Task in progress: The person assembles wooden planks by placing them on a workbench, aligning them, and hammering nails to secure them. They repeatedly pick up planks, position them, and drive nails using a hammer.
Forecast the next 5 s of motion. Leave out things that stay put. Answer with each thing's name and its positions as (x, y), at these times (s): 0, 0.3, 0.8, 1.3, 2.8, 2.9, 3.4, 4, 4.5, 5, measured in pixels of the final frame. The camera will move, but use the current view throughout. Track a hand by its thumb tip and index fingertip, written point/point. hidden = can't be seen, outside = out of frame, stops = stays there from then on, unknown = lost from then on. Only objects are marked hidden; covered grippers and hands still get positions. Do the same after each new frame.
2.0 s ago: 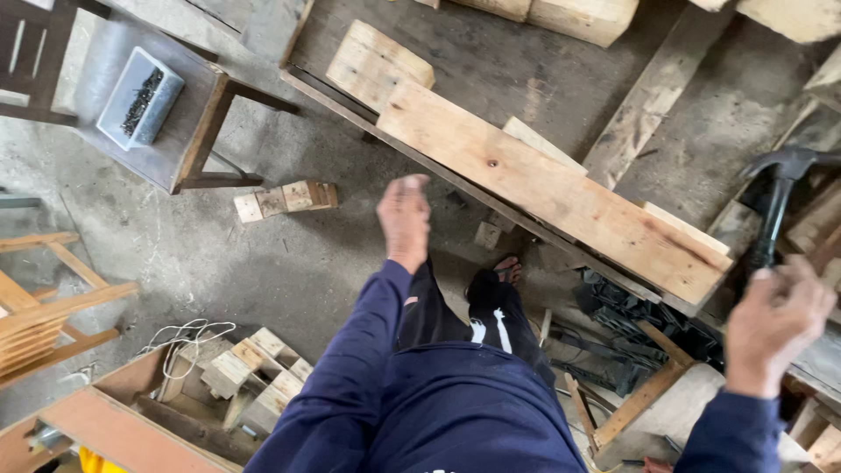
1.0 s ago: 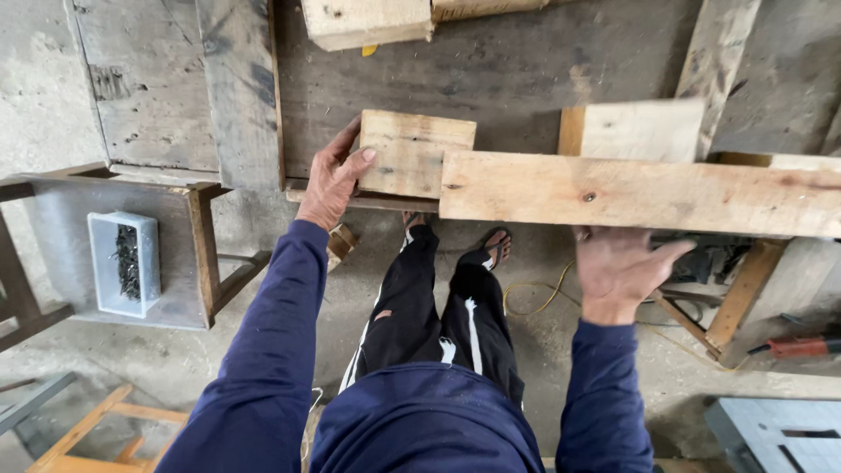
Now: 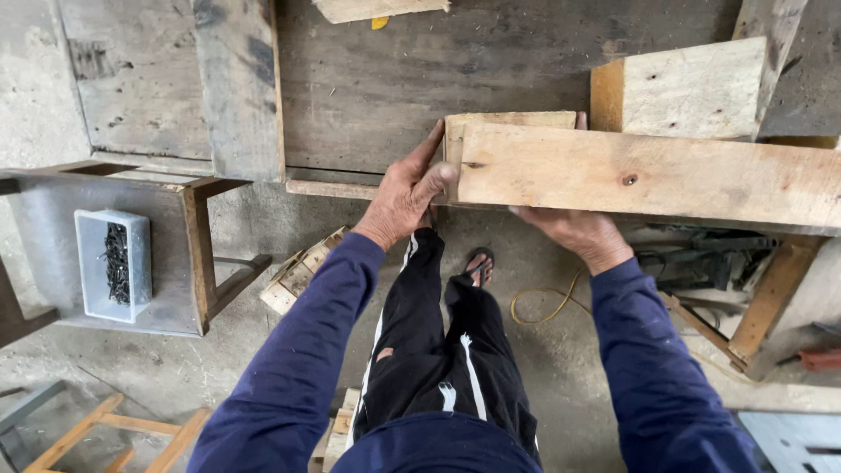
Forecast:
long pale wooden plank: (670, 176) (670, 176) (670, 176) (652, 176) (650, 186) (651, 187) (706, 182) (698, 175) stops
tan wooden block: (510, 145) (508, 150) (520, 161) (525, 154) (516, 152) (517, 151) (537, 141) (544, 133) stops
handful of dark nails: hidden hidden hidden hidden hidden hidden hidden (764, 229) outside (824, 227)
left hand: (454, 172)/(438, 114) (459, 232)/(444, 111) (469, 230)/(489, 123) (463, 212)/(481, 127) (469, 194)/(458, 182) (471, 192)/(461, 180) (485, 185)/(471, 169) (777, 193)/(804, 183) outside (826, 194)/(812, 198)
right hand: (513, 207)/(506, 179) (510, 204)/(525, 147) (534, 212)/(528, 187) (523, 213)/(534, 185) (520, 202)/(515, 181) (518, 203)/(527, 171) (533, 198)/(548, 168) outside outside outside

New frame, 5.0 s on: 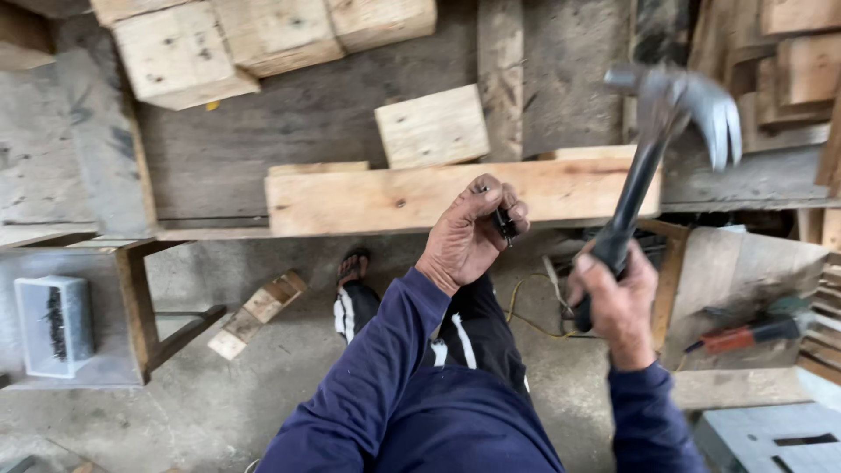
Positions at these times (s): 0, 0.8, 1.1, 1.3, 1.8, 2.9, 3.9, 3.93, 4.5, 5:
claw hammer with black handle: (641, 177) (402, 280) (405, 282) (407, 271) (391, 277) (482, 265) (400, 257) (396, 258) (377, 263) (406, 279)
handful of dark nails: (505, 223) (332, 199) (335, 201) (337, 198) (330, 188) (299, 174) hidden hidden (239, 213) hidden
left hand: (493, 195)/(490, 200) (350, 205)/(355, 196) (348, 202)/(354, 192) (347, 205)/(354, 195) (351, 209)/(356, 202) (313, 163)/(316, 166) (245, 188)/(259, 193) (249, 193)/(263, 195) (262, 207)/(257, 199) (238, 183)/(256, 189)
right hand: (587, 259)/(592, 253) (378, 327)/(383, 328) (381, 331)/(385, 335) (386, 324)/(391, 333) (373, 336)/(381, 344) (389, 379)/(387, 357) (379, 317)/(388, 325) (377, 320)/(386, 326) (350, 331)/(361, 326) (289, 388)/(303, 350)

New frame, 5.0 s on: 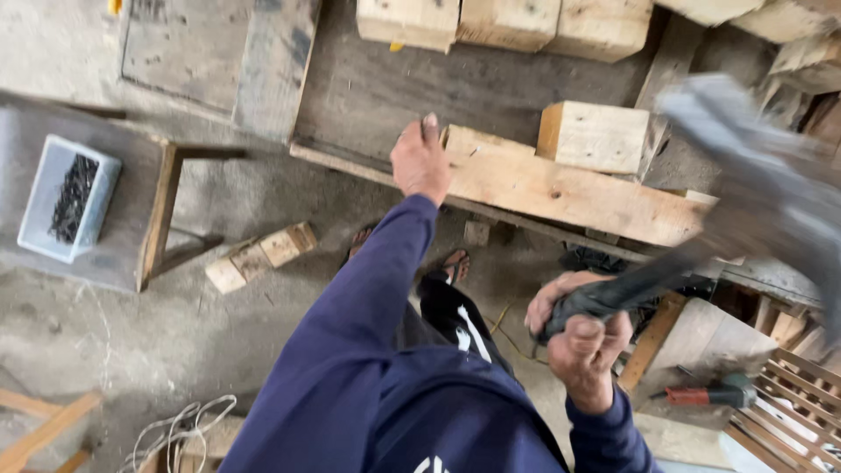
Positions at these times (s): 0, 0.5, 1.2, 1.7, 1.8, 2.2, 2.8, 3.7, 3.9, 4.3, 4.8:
claw hammer with black handle: (677, 256) (767, 326) (500, 219) (543, 231) (595, 250) (811, 207) (801, 232) stops
long pale wooden plank: (585, 197) (585, 197) (585, 197) (585, 197) (585, 197) (585, 197) (628, 207) (638, 146) (646, 152) (629, 187) (643, 155)
tan wooden block: (490, 143) (490, 143) (490, 143) (490, 143) (490, 143) (490, 143) (490, 143) (482, 113) (487, 115) (499, 98) (468, 125)
whitish wooden block with orange end: (594, 137) (594, 137) (594, 137) (594, 137) (594, 137) (594, 137) (594, 137) (577, 172) (578, 175) (572, 210) (598, 196)
left hand: (427, 124)/(427, 135) (418, 130)/(419, 145) (415, 130)/(415, 142) (414, 122)/(408, 139) (418, 122)/(414, 143) (603, 210)/(610, 207) (580, 202)/(566, 223) (620, 126)/(601, 142) (624, 134)/(605, 150) (594, 186)/(581, 195) (612, 146)/(591, 156)
right hand: (577, 318)/(562, 291) (694, 316)/(634, 264) (514, 264)/(514, 271) (545, 285)/(535, 291) (577, 295)/(566, 297) (782, 252)/(795, 256) (655, 256)/(655, 242) (581, 213)/(633, 173) (579, 209)/(626, 173) (577, 244)/(606, 203) (550, 229)/(630, 211)

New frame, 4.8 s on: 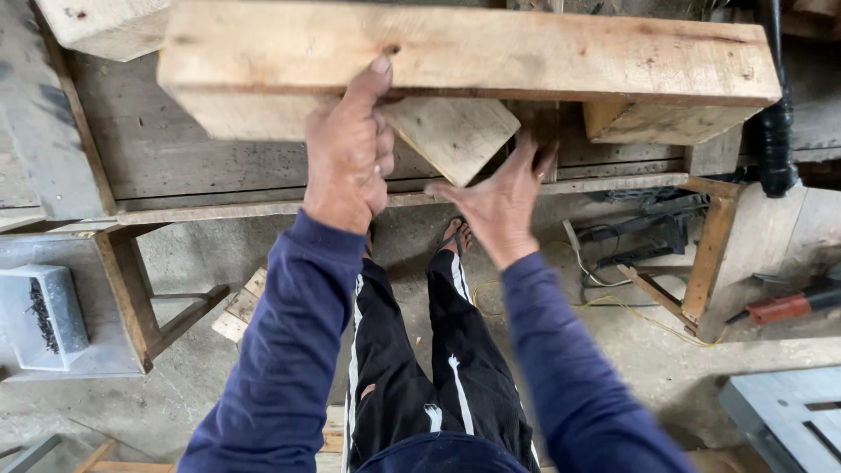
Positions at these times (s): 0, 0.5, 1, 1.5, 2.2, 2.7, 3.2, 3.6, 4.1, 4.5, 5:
long pale wooden plank: (473, 50) (458, 48) (457, 78) (492, 131) (497, 125) (488, 129) (480, 130) (467, 124) (511, 125) (504, 125) (493, 118)
tan wooden block: (252, 112) (231, 89) (238, 63) (282, 110) stops
whitish wooden block with orange end: (449, 131) (404, 115) (414, 142) (458, 165) (478, 88) (470, 92) (454, 97) (445, 94) (471, 93) (470, 91) (463, 88)
left hand: (382, 70)/(383, 91) (379, 54)/(375, 88) (380, 105)/(383, 120) (388, 177)/(388, 192) (458, 196)/(438, 82) (452, 192)/(430, 88) (451, 192)/(424, 89) (441, 194)/(412, 88) (426, 197)/(412, 88) (420, 188)/(402, 98) (421, 193)/(402, 85)
right hand: (430, 189)/(522, 126) (427, 200)/(465, 142) (437, 182)/(461, 93) (488, 190)/(500, 147) (482, 175)/(512, 91) (477, 173)/(505, 99) (468, 177)/(505, 110) (467, 184)/(502, 134) (483, 186)/(527, 149) (472, 186)/(533, 138) (473, 185)/(524, 140)

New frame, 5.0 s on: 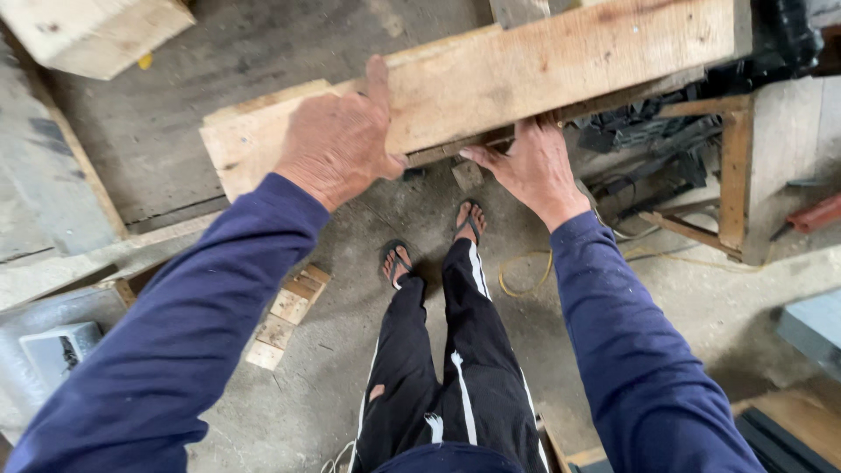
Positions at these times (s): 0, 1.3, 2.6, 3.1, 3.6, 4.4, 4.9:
long pale wooden plank: (473, 85) (476, 81) (468, 72) (468, 83) (467, 93) (458, 65) (329, 108)
tan wooden block: (265, 105) (265, 105) (265, 105) (273, 86) (267, 102) (209, 82) (105, 95)
whitish wooden block with orange end: (434, 55) (420, 53) (442, 29) (444, 35) (444, 51) (413, 21) (292, 66)
left hand: (408, 171)/(368, 60) (338, 74)/(335, 82) (398, 156)/(348, 44) (397, 159)/(351, 50) (407, 116)/(390, 37) (379, 121)/(358, 55) (293, 162)/(232, 75)
right hand: (463, 156)/(508, 101) (353, 206)/(356, 154) (414, 171)/(403, 153) (557, 83)/(541, 92) (545, 82)/(535, 92) (531, 75)/(513, 79) (413, 109)/(394, 105)

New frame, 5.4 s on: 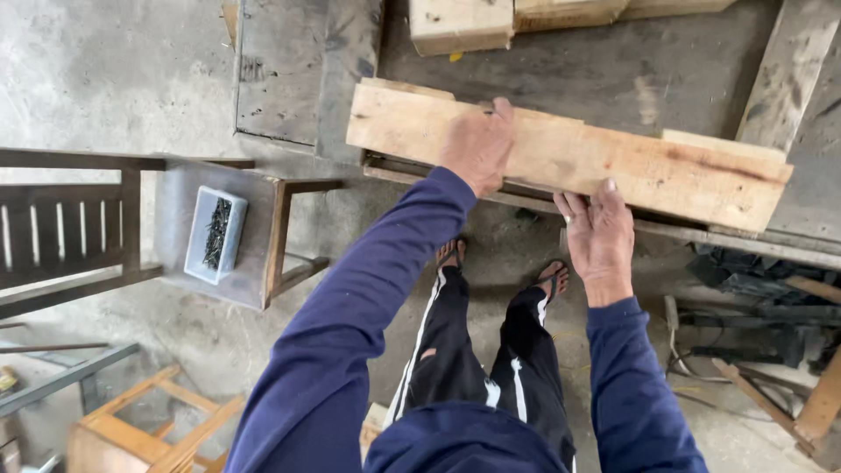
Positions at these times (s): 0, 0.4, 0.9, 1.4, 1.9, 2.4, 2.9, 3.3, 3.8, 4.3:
long pale wooden plank: (565, 155) (580, 180) (585, 167) (591, 172) (593, 173) (606, 172) (600, 176) (607, 176) (592, 181) (595, 177)
tan wooden block: (407, 92) (430, 113) (467, 104) (478, 112) stops
whitish wooden block with orange end: (539, 120) (566, 140) (595, 131) (599, 136) stops
left hand: (494, 155)/(496, 118) (518, 176)/(528, 121) (542, 178)/(555, 113) (537, 215)/(553, 121) (532, 203)/(534, 136) (539, 213)/(554, 121) (541, 173)/(535, 124) (528, 209)/(540, 118) (529, 202)/(540, 129) (527, 201)/(540, 126)
right hand: (607, 194)/(588, 188) (647, 204)/(632, 187) (679, 202)/(652, 192) (640, 221)/(639, 208) (592, 236)/(629, 215) (601, 230)/(645, 206) (583, 237)/(631, 202) (581, 223)/(630, 193) (584, 214)/(649, 160) (586, 214)/(620, 184)

